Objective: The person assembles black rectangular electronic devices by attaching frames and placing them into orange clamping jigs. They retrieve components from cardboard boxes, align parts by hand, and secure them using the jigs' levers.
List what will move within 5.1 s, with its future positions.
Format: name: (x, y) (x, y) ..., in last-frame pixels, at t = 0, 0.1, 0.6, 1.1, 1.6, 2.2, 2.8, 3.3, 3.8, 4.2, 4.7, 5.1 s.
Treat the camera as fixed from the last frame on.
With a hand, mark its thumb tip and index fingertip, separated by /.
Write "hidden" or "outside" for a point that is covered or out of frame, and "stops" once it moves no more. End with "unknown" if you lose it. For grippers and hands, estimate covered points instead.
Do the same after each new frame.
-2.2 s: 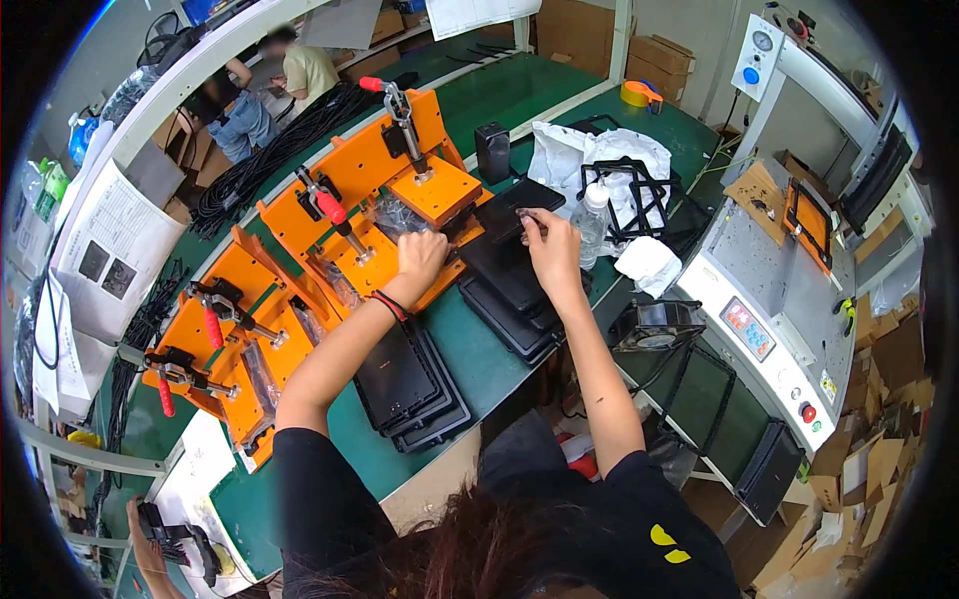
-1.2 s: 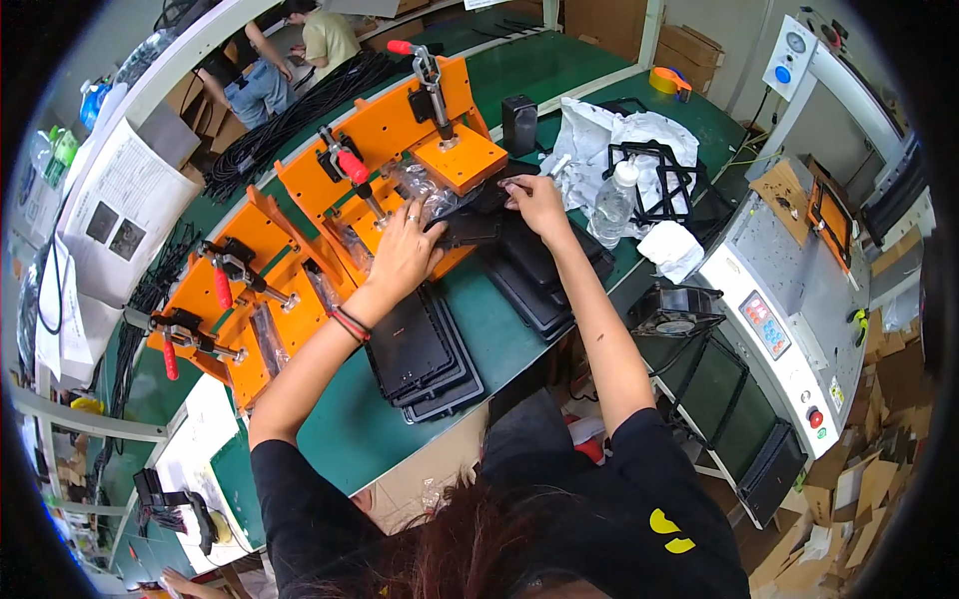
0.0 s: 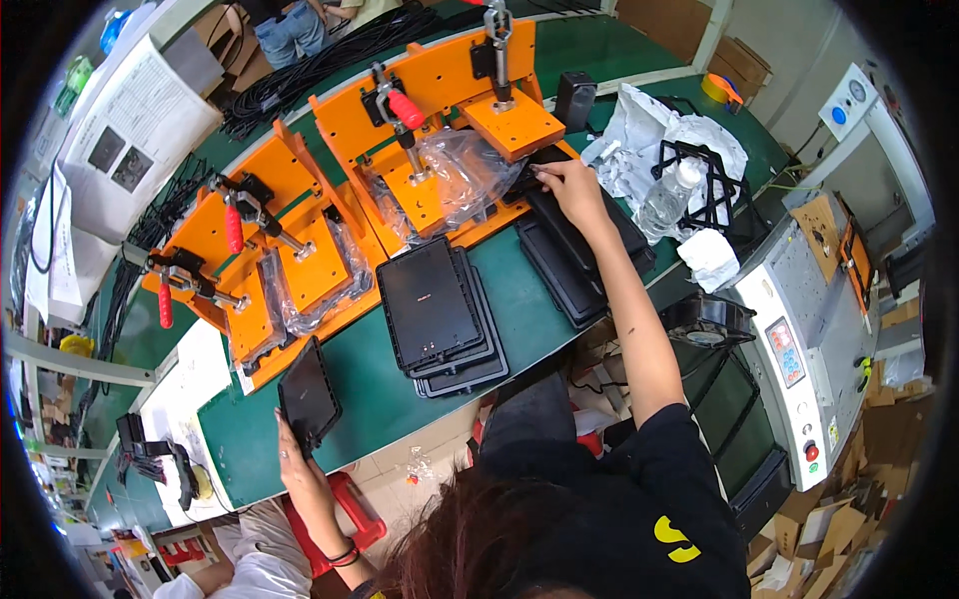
black rectangular device with small logo: (309, 394) (313, 408) (318, 415) stops
clear plastic bag: (468, 172) (468, 172) (468, 172) (468, 172) (472, 168) (406, 234) (470, 257) (527, 220) (532, 170) (522, 170) stops
left hand: (300, 457)/(279, 415) (316, 468)/(296, 430) (316, 445)/(281, 420) (604, 303)/(555, 271) (464, 199)/(428, 206) (358, 293)/(368, 261) (405, 253)/(389, 215) (460, 217)/(474, 207) (519, 197)/(481, 151) (507, 183)/(458, 129) (517, 182)/(478, 146) (506, 176)/(458, 143)
right hand: (540, 175)/(537, 166) (543, 172)/(540, 163) (534, 183)/(565, 143) (553, 232)/(587, 161) (553, 175)/(569, 151) (539, 154)/(554, 148) (513, 207)/(524, 164) (562, 193)/(549, 186) (575, 156)/(565, 148) (558, 155)/(554, 120) (559, 143)/(551, 129) (562, 24)/(566, 18)

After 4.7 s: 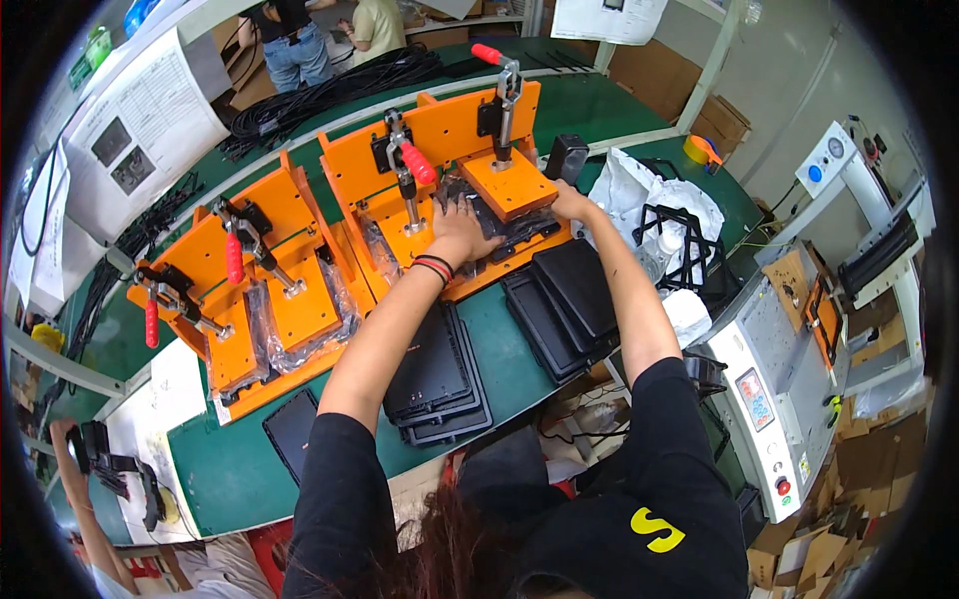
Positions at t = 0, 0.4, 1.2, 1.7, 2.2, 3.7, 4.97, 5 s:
red-handled toggle clamp lever: (487, 54) (487, 54) (518, 96) (529, 131) stops
stack of black devices with logos: (435, 373) (435, 373) (435, 373) (435, 373) (405, 395) (179, 386) (175, 397) (175, 397)
left hand: (498, 240)/(463, 202) (489, 235)/(446, 199) (263, 443)/(260, 420) (350, 365)/(366, 353) (386, 390)/(383, 363) (170, 395)/(169, 380) (542, 284)/(502, 276) (549, 283)/(508, 275)
right hand: (539, 202)/(531, 188) (557, 89)/(561, 84) (494, 97)/(516, 60) (464, 314)/(470, 297) (445, 372)/(450, 338) (183, 378)/(197, 341) (626, 296)/(616, 281) (630, 294)/(620, 280)

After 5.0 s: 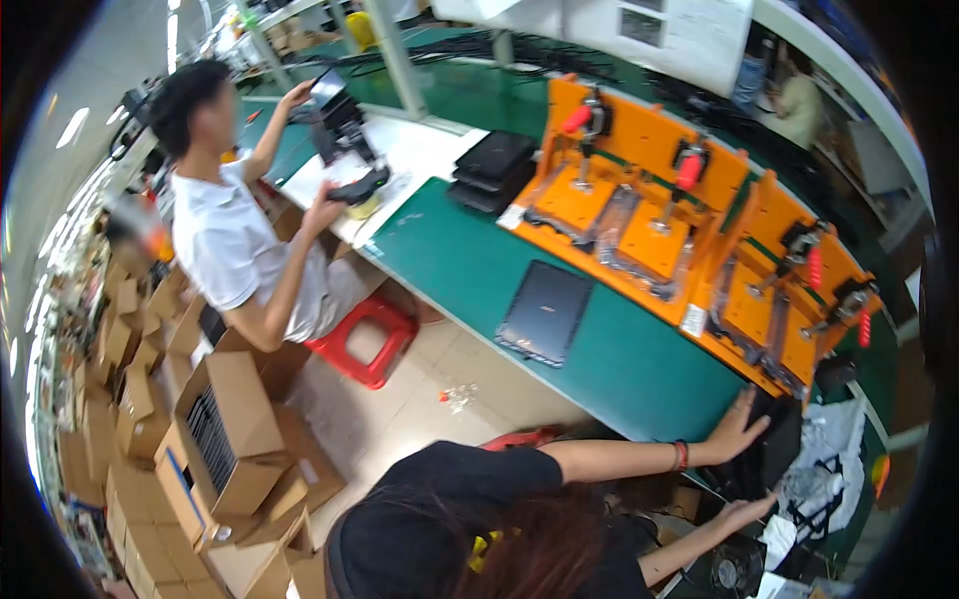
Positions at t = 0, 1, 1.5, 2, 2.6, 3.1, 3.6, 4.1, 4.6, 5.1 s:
stack of black framed devices: (767, 442) (731, 400) (739, 402) (746, 392) (760, 353) (665, 308) (670, 331) (649, 337) (645, 346) (624, 326)
left hand: (763, 417)/(749, 383) (718, 355)/(705, 346) (731, 374)/(717, 347) (743, 378)/(735, 354) (745, 350)/(734, 313) (639, 293)/(647, 276) (628, 345)/(627, 287) (591, 308)/(622, 287) (589, 317)/(613, 285) (571, 296)/(598, 287)
right hand: (773, 487)/(777, 473) (759, 443)/(757, 423) (758, 426)/(762, 405) (766, 418)/(772, 403) (786, 386)/(794, 365) (703, 341)/(713, 317) (702, 366)/(708, 339) (685, 376)/(693, 351) (683, 380)/(687, 344) (686, 348)/(672, 313)

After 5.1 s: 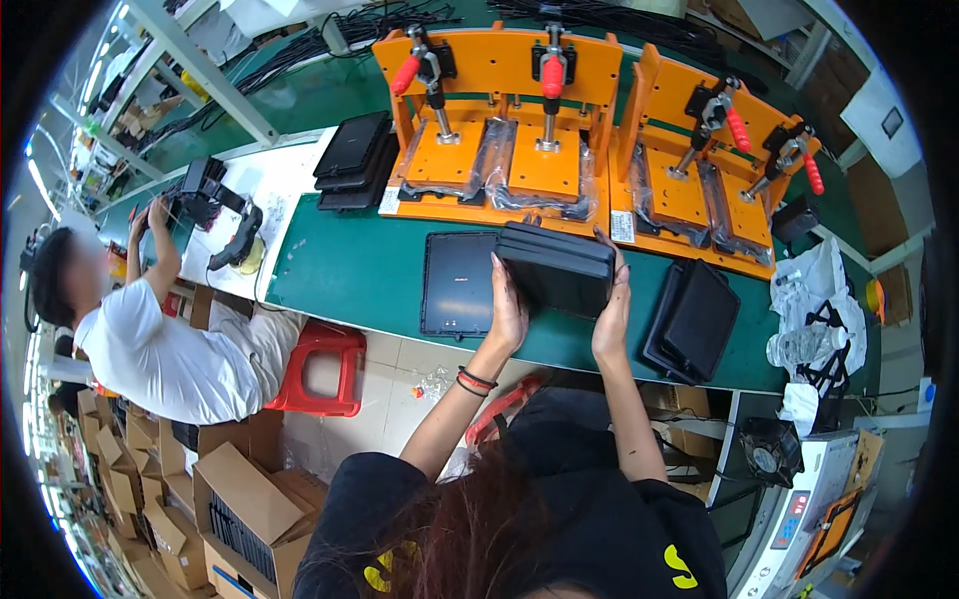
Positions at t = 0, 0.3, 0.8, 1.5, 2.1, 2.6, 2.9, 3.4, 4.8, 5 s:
stack of black framed devices: (556, 268) (474, 220) (332, 275) (339, 281) (340, 269) (344, 261) stops
left hand: (488, 259)/(516, 235) (398, 223)/(438, 196) (287, 243)/(317, 261) (284, 247)/(300, 252) (307, 324)/(299, 314) (328, 300)/(307, 304) (323, 301)/(304, 300) (323, 310)/(302, 308) (334, 138)/(346, 147) (344, 134)/(355, 148)
right hand: (631, 269)/(604, 236) (553, 189)/(525, 178) (363, 238)/(327, 257) (361, 235)/(385, 235) (374, 221)/(389, 207) (383, 217)/(395, 204) (379, 224)/(387, 206) (377, 213)/(381, 203) (371, 141)/(393, 133) (377, 143)/(401, 134)

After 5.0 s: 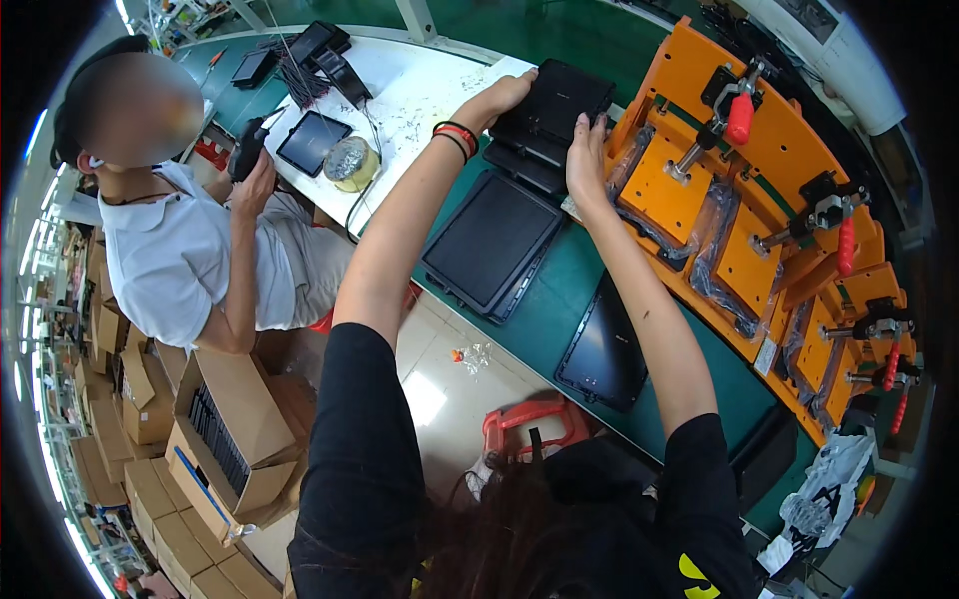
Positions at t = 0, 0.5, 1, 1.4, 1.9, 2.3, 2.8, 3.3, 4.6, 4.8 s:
stack of black framed devices: (764, 457) (764, 457) (764, 457) (764, 457) (764, 457) (758, 456) (734, 443) (750, 391) (734, 416) (735, 425)
left hand: (530, 72)/(529, 92) (529, 65)/(540, 97) (511, 88)/(502, 80) (482, 84)/(475, 80) (679, 299)/(690, 260) (768, 434)/(765, 403) (742, 424)/(726, 400) (740, 406)/(736, 347) (707, 434)/(723, 370) (713, 446)/(738, 381)
right hand: (585, 113)/(604, 113) (574, 124)/(599, 128) (576, 150)/(609, 135) (588, 358)/(609, 311) (753, 479)/(772, 467) (785, 477)/(792, 471) (751, 467)/(768, 453) (773, 426)/(779, 395) (746, 445)/(749, 408) (751, 441)/(753, 408)

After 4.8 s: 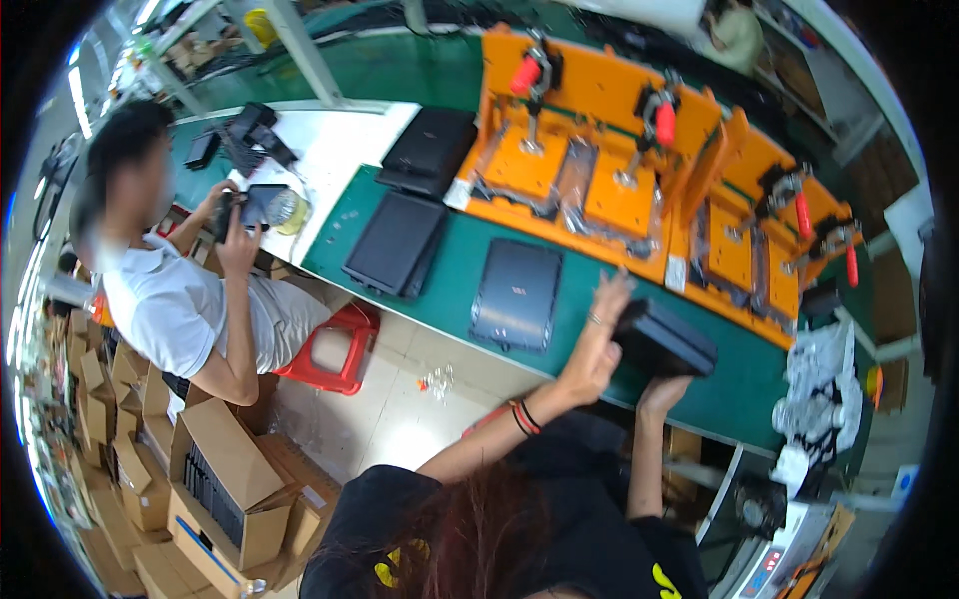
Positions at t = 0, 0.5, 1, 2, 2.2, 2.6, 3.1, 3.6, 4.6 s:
stack of black framed devices: (664, 340) (651, 312) (519, 217) (379, 231) (381, 225) (389, 222) (389, 230) stops
left hand: (624, 347)/(628, 285) (585, 310)/(597, 291) (447, 240)/(473, 219) (349, 191)/(379, 233) (347, 185)/(377, 228) (356, 181)/(376, 224) (358, 196)/(372, 219) (349, 197)/(356, 217) (310, 245)/(345, 227)
right hand: (697, 356)/(690, 329) (706, 344)/(696, 318) (610, 201)/(586, 191) (423, 195)/(372, 236) (424, 190)/(377, 250) (425, 188)/(403, 246) (424, 203)/(426, 270) (449, 206)/(450, 241) (411, 249)/(434, 221)

